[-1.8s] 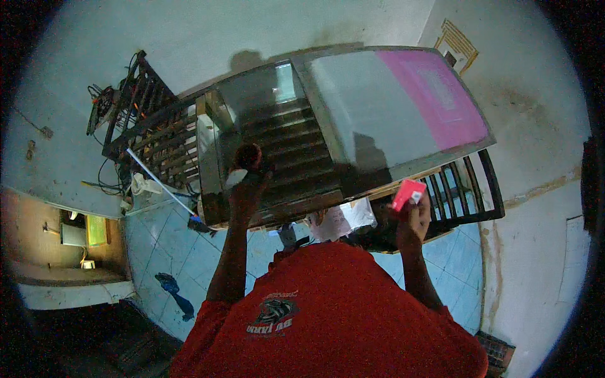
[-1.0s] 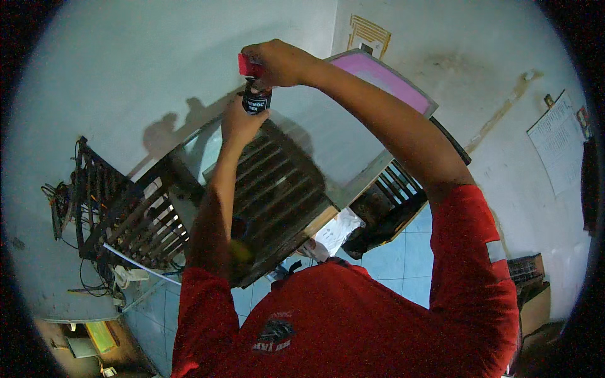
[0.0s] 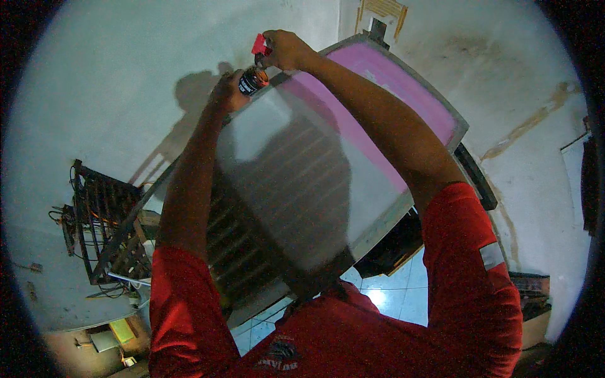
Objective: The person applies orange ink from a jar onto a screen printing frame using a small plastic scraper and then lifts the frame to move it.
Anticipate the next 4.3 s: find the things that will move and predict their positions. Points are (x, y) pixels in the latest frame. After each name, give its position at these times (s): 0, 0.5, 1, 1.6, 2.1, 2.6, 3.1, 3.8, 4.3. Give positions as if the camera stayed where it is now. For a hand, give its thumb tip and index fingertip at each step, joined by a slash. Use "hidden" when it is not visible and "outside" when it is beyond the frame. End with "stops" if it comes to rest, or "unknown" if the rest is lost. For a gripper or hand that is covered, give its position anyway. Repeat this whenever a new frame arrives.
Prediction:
black jar of orange ink: (252, 81) (257, 82) (257, 82) (254, 82) (258, 81) (258, 82) (261, 82) (246, 97) (230, 106)
small red plastic scraper card: (261, 45) (276, 51) (280, 52) (286, 56) (290, 59) (291, 59) (292, 59) (279, 72) (262, 77)
left hand: (248, 97)/(243, 72) (247, 92)/(247, 71) (243, 90)/(247, 70) (248, 88)/(248, 71) (248, 88)/(253, 68) (245, 87)/(252, 70) (249, 83)/(255, 69) (239, 102)/(241, 86) (218, 108)/(221, 95)
right hand: (258, 63)/(264, 47) (272, 68)/(279, 53) (275, 69)/(282, 57) (278, 73)/(286, 61) (282, 74)/(290, 64) (281, 74)/(290, 65) (283, 76)/(291, 65) (271, 88)/(277, 75) (254, 97)/(261, 79)

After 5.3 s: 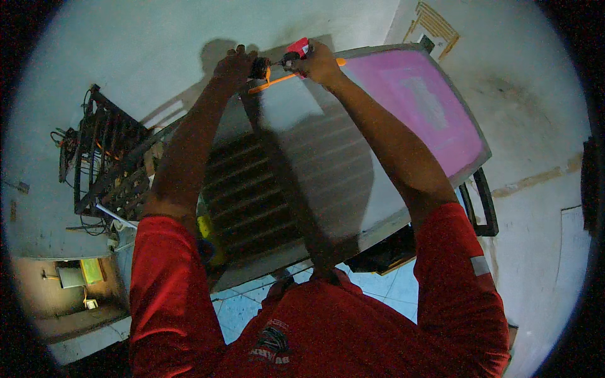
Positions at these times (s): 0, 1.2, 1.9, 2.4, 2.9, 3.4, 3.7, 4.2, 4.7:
black jar of orange ink: (258, 69) (290, 58) (293, 57) (255, 77) (128, 214) (178, 277) (186, 280) (192, 283) (192, 283)
small red plastic scraper card: (299, 47) (301, 13) (320, 50) (331, 52) (374, 94) (360, 103) (291, 61) (249, 76) (256, 86)
left hand: (245, 67)/(252, 55) (299, 70)/(291, 50) (299, 73)/(292, 51) (266, 90)/(257, 65) (145, 230)/(127, 204) (191, 283)/(183, 270) (202, 285)/(187, 274) (210, 286)/(184, 275) (210, 286)/(186, 274)
right hand: (286, 63)/(296, 52) (299, 18)/(303, 9) (320, 46)/(321, 46) (337, 48)/(332, 47) (381, 93)/(378, 92) (367, 103)/(369, 99) (295, 62)/(299, 54) (255, 72)/(254, 70) (268, 94)/(267, 90)

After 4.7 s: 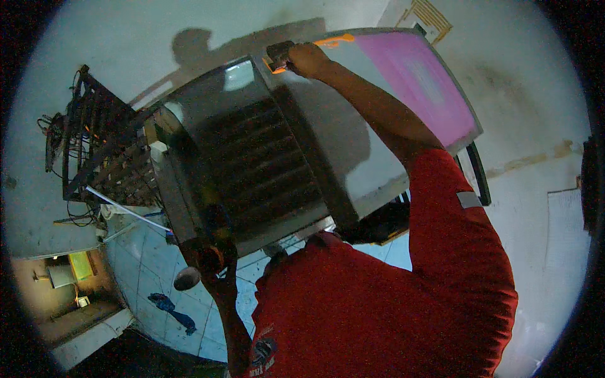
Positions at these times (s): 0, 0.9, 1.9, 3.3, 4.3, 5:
black jar of orange ink: (213, 259) (216, 258) (219, 266) (256, 212) (348, 159) (272, 235)
small red plastic scraper card: (279, 56) (361, 206) (292, 49) (411, 159) (416, 134) (314, 49)
left hand: (232, 260)/(206, 249) (235, 265)/(216, 252) (236, 268)/(212, 256) (275, 231)/(257, 212) (359, 182)/(339, 148) (295, 237)/(273, 228)
right hand: (290, 64)/(288, 60) (379, 209)/(371, 204) (300, 46)/(296, 42) (414, 162)/(412, 161) (416, 139)/(417, 133) (321, 46)/(318, 42)

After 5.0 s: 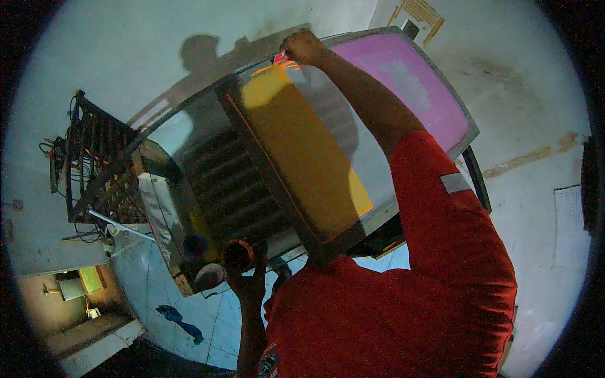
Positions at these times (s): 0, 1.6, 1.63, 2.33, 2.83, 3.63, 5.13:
black jar of orange ink: (241, 256) (340, 182) (340, 182) (274, 201) (243, 245) (246, 244) (312, 173)
small red plastic scraper card: (281, 58) (407, 182) (400, 187) (350, 74) (299, 50) (388, 183) (373, 81)
left hand: (263, 257)/(241, 248) (348, 205)/(326, 170) (348, 204)/(326, 169) (296, 218)/(274, 193) (267, 249)/(234, 235) (270, 259)/(245, 234) (324, 184)/(310, 168)
right hand: (288, 54)/(285, 50) (409, 191)/(412, 184) (404, 197)/(407, 190) (348, 77)/(346, 72) (307, 49)/(305, 46) (401, 185)/(394, 180) (377, 87)/(373, 81)

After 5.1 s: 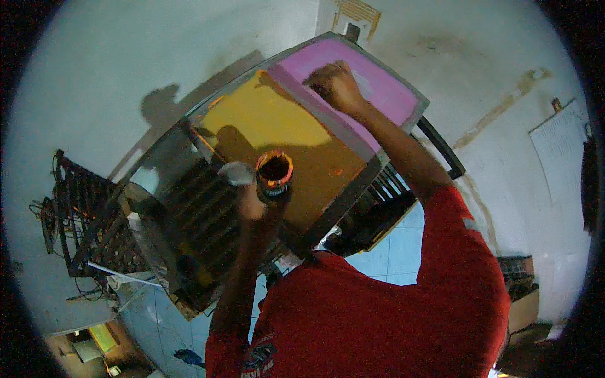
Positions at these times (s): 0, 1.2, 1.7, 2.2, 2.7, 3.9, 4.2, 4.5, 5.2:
black jar of orange ink: (274, 176) (255, 255) (290, 203) (309, 166) (274, 181) (246, 250) (245, 260) (252, 239) (281, 180)
small red plastic scraper card: (311, 83) (360, 159) (368, 128) (332, 160) (329, 101) (324, 111) (368, 153) (361, 136) (300, 169)
left hand: (286, 183)/(272, 173) (274, 270)/(252, 253) (305, 222)/(279, 198) (324, 183)/(300, 161) (290, 198)/(266, 176) (265, 264)/(233, 251) (265, 277)/(234, 260) (272, 256)/(250, 237) (300, 195)/(275, 174)
right hand: (316, 87)/(311, 83) (369, 158)/(365, 154) (374, 128)/(370, 130) (347, 167)/(343, 163) (329, 105)/(324, 101) (331, 111)/(328, 109) (368, 153)/(366, 149) (365, 138)/(364, 137) (321, 174)/(314, 170)

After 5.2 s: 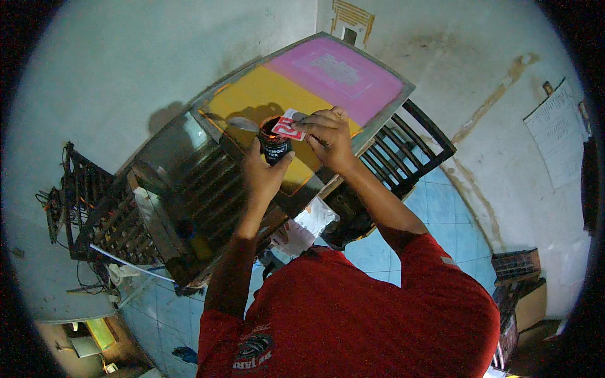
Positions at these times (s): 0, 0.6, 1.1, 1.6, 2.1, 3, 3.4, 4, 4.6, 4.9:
black jar of orange ink: (275, 141) (246, 182) (234, 223) (238, 213) (273, 154) (225, 217) (225, 239) (224, 244) (259, 175) (253, 163)
small red plastic scraper card: (290, 126) (355, 104) (328, 133) (295, 142) (301, 121) (209, 98) (213, 112) (300, 185) (277, 137) (269, 151)
left hand: (291, 153)/(271, 137) (264, 194)/(240, 177) (252, 236)/(227, 220) (258, 226)/(235, 207) (285, 170)/(262, 153) (244, 218)/(222, 210) (241, 236)/(222, 232) (245, 255)/(224, 244) (273, 189)/(249, 172) (270, 174)/(250, 161)
right hand: (308, 132)/(301, 125) (359, 102)/(362, 103) (332, 132)/(334, 129) (302, 143)/(301, 142) (305, 125)/(303, 121) (216, 93)/(215, 90) (219, 107)/(219, 104) (308, 179)/(300, 178) (285, 139)/(283, 136) (286, 158)/(278, 152)

